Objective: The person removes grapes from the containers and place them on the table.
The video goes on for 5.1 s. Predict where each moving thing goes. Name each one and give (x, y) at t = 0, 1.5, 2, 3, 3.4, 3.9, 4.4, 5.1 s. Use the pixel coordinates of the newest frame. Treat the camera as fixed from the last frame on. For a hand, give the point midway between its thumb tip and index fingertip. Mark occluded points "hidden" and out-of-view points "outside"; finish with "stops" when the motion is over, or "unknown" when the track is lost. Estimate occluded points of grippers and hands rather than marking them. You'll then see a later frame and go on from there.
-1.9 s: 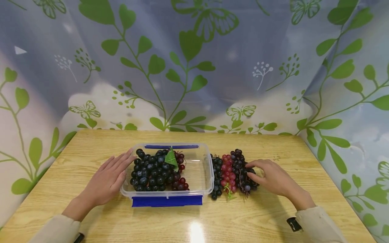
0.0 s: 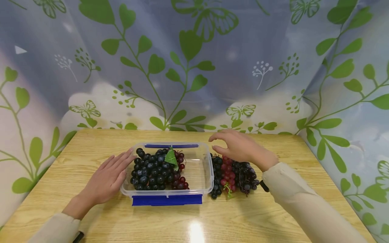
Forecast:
dark red grape bunch: (179, 172) (178, 173) (178, 173) (178, 172) (178, 172) (178, 173) (179, 172) (190, 160)
right hand: (210, 144) (177, 159) (177, 159) (175, 160) (175, 160) (174, 160) (176, 162) (187, 152)

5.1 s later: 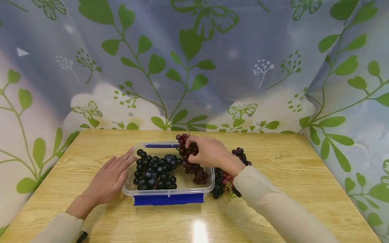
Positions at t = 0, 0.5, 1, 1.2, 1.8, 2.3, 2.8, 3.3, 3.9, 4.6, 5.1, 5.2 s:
dark red grape bunch: (191, 159) (193, 148) (213, 130) (226, 127) (261, 133) (276, 153) (269, 169) (267, 169) (263, 169) stops
right hand: (188, 152) (196, 143) (219, 128) (230, 124) (267, 132) (282, 148) (273, 158) (265, 157) (256, 156) (262, 154) (260, 151) (258, 150)

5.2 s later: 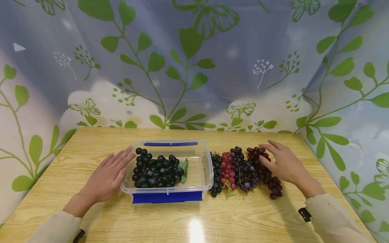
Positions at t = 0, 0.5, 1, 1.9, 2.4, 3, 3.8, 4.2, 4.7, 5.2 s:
large black grape bunch with green leaf: (157, 170) (157, 170) (157, 170) (157, 170) (157, 170) (158, 171) (165, 171) (169, 167) (174, 157) (189, 144)
right hand: (256, 149) (241, 150) unknown

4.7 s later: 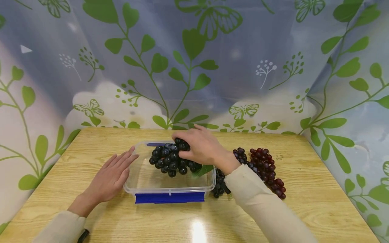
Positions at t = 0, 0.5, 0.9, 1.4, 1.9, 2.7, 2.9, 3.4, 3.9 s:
large black grape bunch with green leaf: (176, 158) (191, 145) (217, 132) (267, 129) (292, 144) (292, 170) (292, 172) stops
right hand: (177, 145) (195, 129) (222, 119) (271, 118) (295, 134) (295, 161) (292, 165) stops

